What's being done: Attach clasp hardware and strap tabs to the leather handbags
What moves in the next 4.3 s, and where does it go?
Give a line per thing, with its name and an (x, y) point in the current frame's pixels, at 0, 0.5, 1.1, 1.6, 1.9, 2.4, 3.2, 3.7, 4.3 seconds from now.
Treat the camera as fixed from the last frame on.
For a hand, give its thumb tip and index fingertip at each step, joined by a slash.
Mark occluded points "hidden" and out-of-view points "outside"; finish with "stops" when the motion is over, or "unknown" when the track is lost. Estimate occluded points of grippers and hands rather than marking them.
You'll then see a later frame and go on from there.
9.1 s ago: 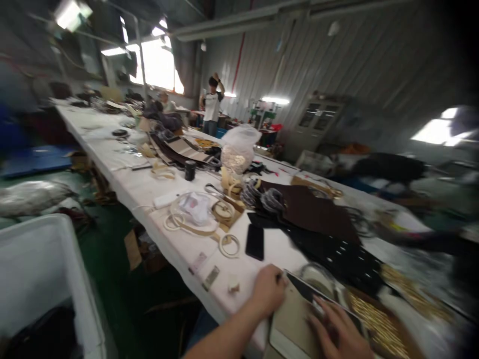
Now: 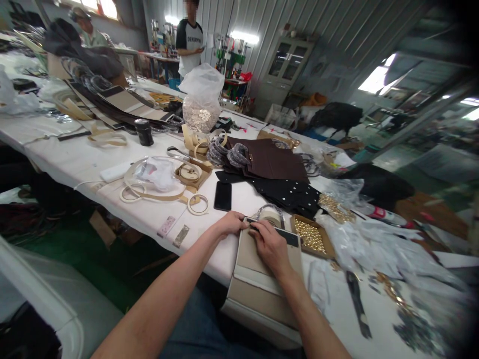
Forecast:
beige leather handbag: (265, 281) (265, 284) (264, 284) (264, 282) (264, 281) (265, 281) (271, 281) (265, 278) (260, 271)
long dark metal hand tool: (358, 303) (358, 303) (358, 303) (358, 303) (358, 303) (358, 303) (408, 311) (303, 240) (268, 225)
right hand: (254, 231)/(250, 224) (259, 230)/(259, 226) (256, 227)/(255, 221) (254, 232)/(253, 227) (255, 232)/(253, 226) (264, 235)/(265, 221) (416, 299)/(411, 296) (330, 223)/(311, 234) (279, 209)/(272, 229)

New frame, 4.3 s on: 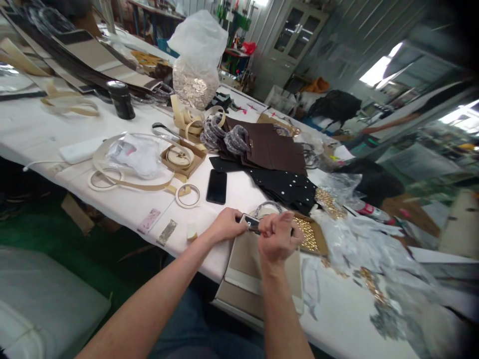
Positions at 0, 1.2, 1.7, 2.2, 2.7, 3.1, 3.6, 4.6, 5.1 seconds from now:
beige leather handbag: (256, 275) (252, 270) (253, 275) (249, 275) (251, 277) (248, 277) stops
long dark metal hand tool: (274, 230) (263, 227) (271, 238) (264, 234) (271, 238) (275, 241) (259, 231) (258, 216) (262, 229)
right hand: (290, 213)/(276, 234) (274, 213)/(268, 237) (289, 219)/(279, 239) (280, 215)/(267, 237) unknown

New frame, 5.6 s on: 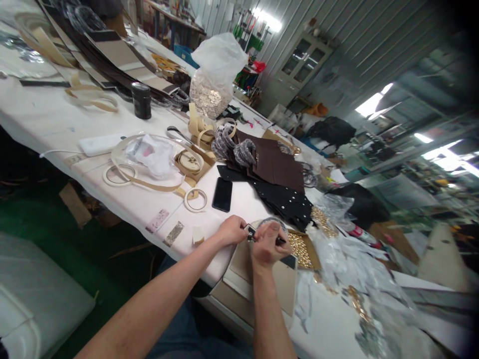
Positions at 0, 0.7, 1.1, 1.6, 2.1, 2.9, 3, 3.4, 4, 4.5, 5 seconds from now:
beige leather handbag: (249, 282) (260, 293) (269, 298) (268, 303) (261, 300) (254, 293) stops
long dark metal hand tool: (266, 237) (332, 292) (321, 308) stops
small metal clasp plate: hidden hidden hidden hidden hidden hidden (350, 302) (366, 309) (294, 263) (292, 264) (291, 266)
left hand: (246, 236)/(244, 238) (253, 237)/(249, 239) (264, 243)/(256, 242) (265, 247)/(254, 245) (277, 248)/(288, 248) (276, 254)/(281, 249) (277, 254)/(281, 250) (275, 256)/(277, 252) (279, 258)/(279, 255) (275, 260)/(277, 253) (276, 261)/(277, 255)
right hand: (272, 220)/(262, 238) (328, 277)/(324, 289) (334, 287)/(329, 279) (304, 270)/(297, 267) (292, 267)/(294, 270) (358, 307)/(350, 300) (357, 307)/(350, 301) (364, 313)/(365, 299) (294, 275)/(290, 266) stops

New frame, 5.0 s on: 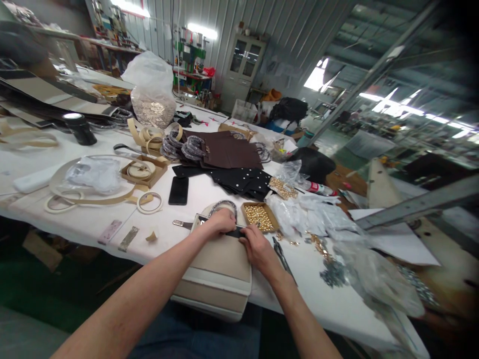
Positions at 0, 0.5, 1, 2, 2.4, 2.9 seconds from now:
right hand: (244, 238)/(239, 233) (244, 238)/(239, 232) (249, 234)/(248, 229) (243, 239)/(248, 223) (246, 238)/(242, 233) (247, 239)/(243, 237)

